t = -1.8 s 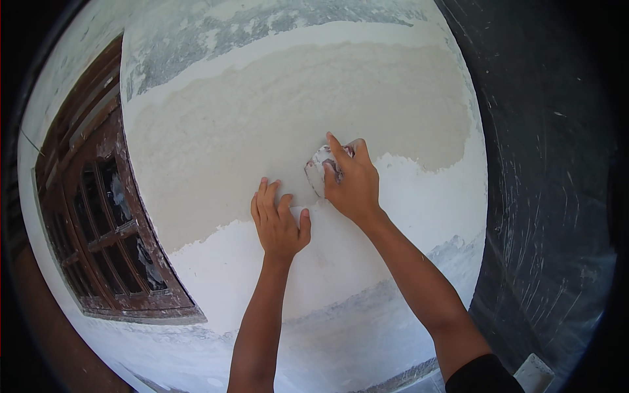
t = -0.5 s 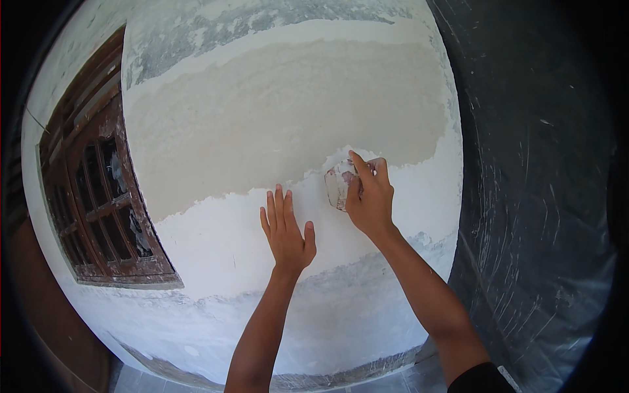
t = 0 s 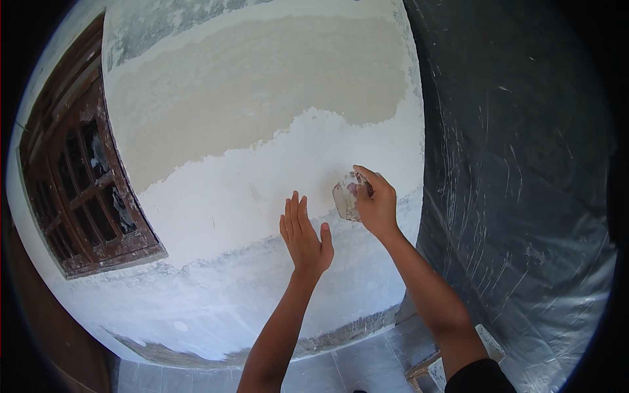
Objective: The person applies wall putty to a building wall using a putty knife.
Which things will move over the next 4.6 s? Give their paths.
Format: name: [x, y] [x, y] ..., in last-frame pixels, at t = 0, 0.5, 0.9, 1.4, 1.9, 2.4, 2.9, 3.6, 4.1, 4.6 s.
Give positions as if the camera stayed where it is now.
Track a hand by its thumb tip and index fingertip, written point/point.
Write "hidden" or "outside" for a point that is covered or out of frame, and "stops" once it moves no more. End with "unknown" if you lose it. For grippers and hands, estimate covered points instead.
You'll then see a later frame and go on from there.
putty-smeared reddish flat scraper (putty knife): [350, 196] [370, 268] [407, 289] [448, 338] [460, 372] [464, 391] outside [454, 389] [460, 378] [459, 378]
left hand: [324, 222]/[302, 197] [340, 285]/[323, 260] [383, 309]/[368, 291] unknown
right hand: [362, 188]/[357, 168] [377, 261]/[378, 238] [415, 282]/[415, 263] [455, 331]/[453, 321] [467, 367]/[465, 361] [470, 388]/[471, 384] outside/[467, 389] [461, 387]/[462, 383] [466, 376]/[466, 371] [466, 375]/[466, 370]

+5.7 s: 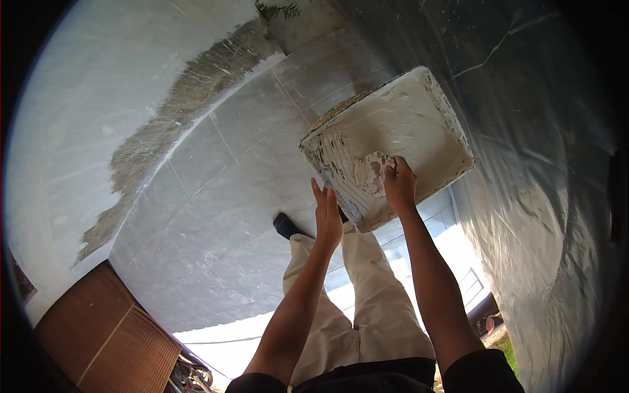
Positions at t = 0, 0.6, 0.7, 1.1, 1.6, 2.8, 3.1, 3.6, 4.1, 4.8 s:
putty-smeared reddish flat scraper (putty knife): [376, 173] [366, 167] [362, 161] [346, 152] [295, 112] hidden hidden hidden hidden hidden
right hand: [388, 169]/[390, 160] [377, 165]/[381, 155] [371, 159]/[375, 149] [362, 151]/[364, 141] [319, 110]/[314, 97] unknown

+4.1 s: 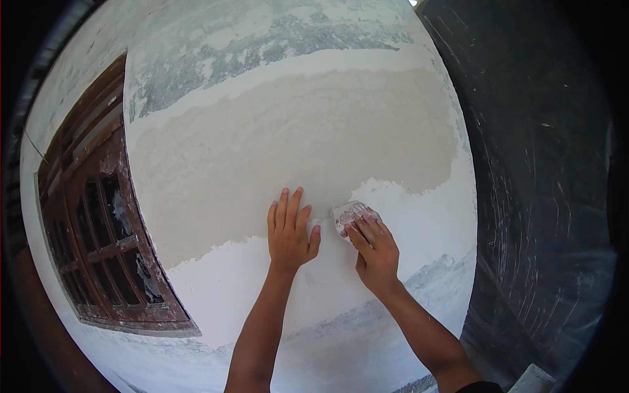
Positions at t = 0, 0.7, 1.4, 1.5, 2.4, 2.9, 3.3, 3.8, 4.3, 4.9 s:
putty-smeared reddish flat scraper (putty knife): [353, 219] [359, 247] [343, 204] [380, 183] [379, 177] [352, 195] [365, 182] [356, 184] [352, 195] [358, 189]
right hand: [360, 243]/[348, 227] [371, 261]/[359, 241] [359, 199]/[355, 173] [376, 191]/[373, 165] [375, 183]/[374, 155] [364, 195]/[357, 169] [372, 189]/[367, 162] [357, 188]/[356, 162] [363, 194]/[363, 169] [369, 191]/[379, 167]

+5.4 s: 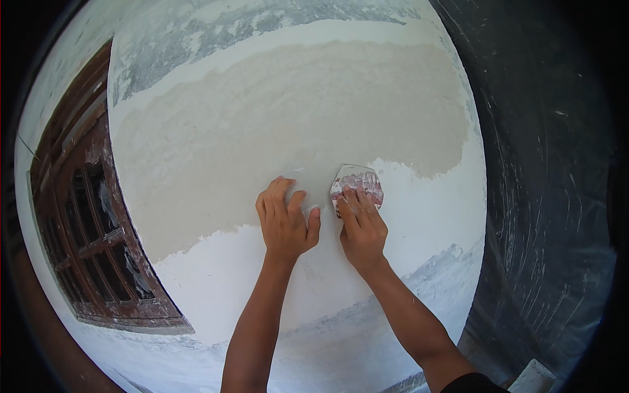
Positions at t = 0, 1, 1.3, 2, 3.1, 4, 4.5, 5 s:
putty-smeared reddish flat scraper (putty knife): [357, 188] [357, 186] [359, 190] [361, 214] [342, 190] [368, 169] [372, 170] [343, 172]
right hand: [349, 209]/[343, 199] [347, 216]/[334, 194] [353, 220]/[336, 197] [355, 238]/[338, 220] [374, 179]/[360, 154] [383, 172]/[378, 142] [389, 174]/[388, 144] [362, 174]/[354, 141]

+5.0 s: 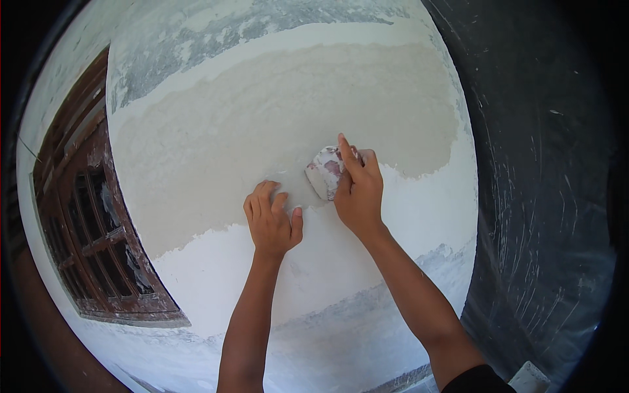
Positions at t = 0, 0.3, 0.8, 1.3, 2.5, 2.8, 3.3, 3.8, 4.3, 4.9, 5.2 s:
putty-smeared reddish flat scraper (putty knife): [327, 172] [373, 166] [385, 200] [421, 256] [501, 386] outside outside outside outside outside outside
left hand: [296, 206]/[284, 190] [297, 206]/[286, 190] [363, 238]/[345, 224] [405, 293]/[393, 279] outside outside outside stops
right hand: [346, 174]/[338, 142] [390, 168]/[388, 137] [404, 198]/[397, 170] [437, 251]/[435, 223] [509, 380]/[510, 374] outside/[514, 391] outside outside outside outside outside

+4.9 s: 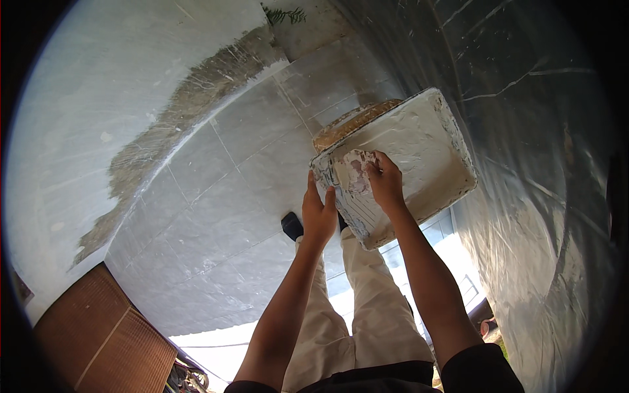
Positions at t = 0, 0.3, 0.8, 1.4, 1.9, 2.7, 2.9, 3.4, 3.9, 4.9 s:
putty-smeared reddish flat scraper (putty knife): [357, 171] [373, 150] [372, 156] [373, 149] [378, 146] [371, 148] [370, 149] [361, 164] [343, 151] hidden
left hand: [329, 187]/[308, 172] [325, 186]/[308, 172] [322, 179]/[305, 166] [324, 181]/[304, 165] [326, 183]/[303, 165] [329, 193]/[307, 173] [330, 192]/[308, 173] [326, 192]/[307, 174] [279, 178]/[265, 153] unknown
right hand: [368, 164]/[370, 153] [388, 147]/[389, 139] [383, 161]/[391, 161] [380, 154]/[386, 154] [387, 153]/[392, 151] [381, 142]/[384, 125] [381, 144]/[384, 127] [374, 157]/[380, 142] [358, 153]/[360, 138] unknown

